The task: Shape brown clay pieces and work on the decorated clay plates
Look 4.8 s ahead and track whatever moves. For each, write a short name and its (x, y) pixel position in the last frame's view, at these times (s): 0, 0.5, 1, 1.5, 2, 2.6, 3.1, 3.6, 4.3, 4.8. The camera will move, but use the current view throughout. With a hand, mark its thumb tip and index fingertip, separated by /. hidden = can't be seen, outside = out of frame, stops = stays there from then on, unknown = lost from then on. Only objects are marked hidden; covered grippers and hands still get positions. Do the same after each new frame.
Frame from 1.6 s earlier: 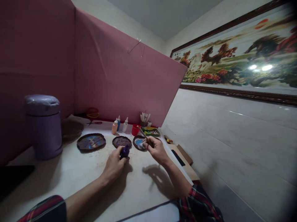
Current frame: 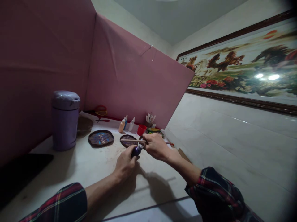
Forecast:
wooden paintbrush: (137, 141) (130, 111) (120, 108) (148, 100) (150, 118) (149, 124) stops
dark purple paint bottle: (136, 151) (126, 123) (114, 122) stops
white nozzle cap: (141, 146) (129, 115) (116, 114) stops
left hand: (136, 157)/(140, 148) (131, 147)/(126, 140) (131, 152)/(133, 145) (132, 150)/(132, 144) (132, 150)/(133, 145) (121, 140)/(122, 140) (125, 141)/(124, 139) (122, 143)/(124, 139) (125, 138)/(124, 137) (136, 148)/(135, 150)
right hand: (143, 143)/(144, 145) (130, 112)/(130, 112) (115, 110)/(116, 108) (143, 103)/(143, 106) (147, 116)/(148, 116) (166, 133)/(162, 133) (154, 136)/(152, 136) (139, 149)/(138, 149) (139, 150)/(137, 151) (138, 150)/(138, 155)

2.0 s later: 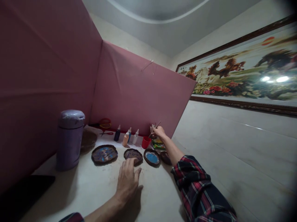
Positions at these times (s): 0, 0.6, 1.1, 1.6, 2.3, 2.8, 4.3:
wooden paintbrush: (155, 129) (153, 136) stops
left hand: (137, 168)/(138, 161) (125, 157)/(126, 156) (129, 157)/(128, 155) (126, 160)/(128, 154) (129, 154)/(127, 153) (140, 165)/(139, 167) (144, 169)/(140, 174)
right hand: (151, 128)/(152, 127) (172, 146)/(168, 145) (159, 150)/(157, 150) (144, 166)/(143, 166) (144, 167)/(143, 169) (143, 168)/(143, 174) (142, 171)/(143, 171)

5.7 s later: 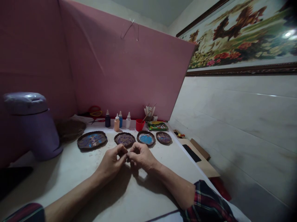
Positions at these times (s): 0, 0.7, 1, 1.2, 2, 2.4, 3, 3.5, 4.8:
left hand: (129, 154)/(127, 158) (128, 154)/(127, 158) (128, 155)/(127, 159) (131, 152)/(127, 158) (126, 145)/(123, 154) (127, 153)/(126, 151) (128, 153)/(130, 157) (122, 158)/(123, 162) (126, 152)/(129, 155)
right hand: (128, 155)/(131, 154) (127, 156)/(131, 154) (128, 154)/(131, 155) (129, 150)/(132, 153) (133, 141)/(131, 149) (136, 137)/(133, 146) (137, 137)/(135, 144) (132, 143)/(132, 149) (140, 136)/(137, 142)

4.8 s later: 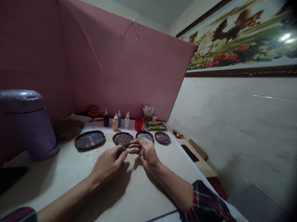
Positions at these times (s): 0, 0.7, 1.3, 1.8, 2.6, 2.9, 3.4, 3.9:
left hand: (124, 152)/(127, 155) (126, 151)/(129, 155) (128, 150)/(127, 152) (129, 150)/(127, 150) (123, 147)/(123, 147) (122, 148)/(122, 146) (121, 148)/(122, 146) (121, 146)/(121, 146)
right hand: (139, 136)/(135, 142) (129, 151)/(133, 144) (130, 150)/(132, 145) (133, 152)/(129, 150) (130, 166)/(126, 165) stops

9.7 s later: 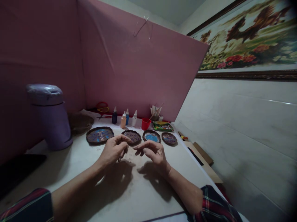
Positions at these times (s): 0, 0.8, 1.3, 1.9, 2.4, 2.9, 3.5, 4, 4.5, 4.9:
left hand: (129, 144)/(130, 143) (133, 146)/(134, 149) (130, 142)/(130, 146) (130, 141)/(130, 145) (133, 141)/(132, 148) (134, 145)/(133, 149) (105, 127)/(107, 128) (89, 128)/(92, 123) (90, 133)/(90, 128) (90, 133)/(90, 127)
right hand: (143, 150)/(138, 150) (152, 135)/(150, 141) (153, 134)/(154, 141) (152, 134)/(152, 140) (148, 138)/(142, 144) (146, 138)/(143, 145) (140, 146)/(138, 153) (138, 148)/(138, 156) (138, 149)/(137, 156) (137, 151)/(137, 157)

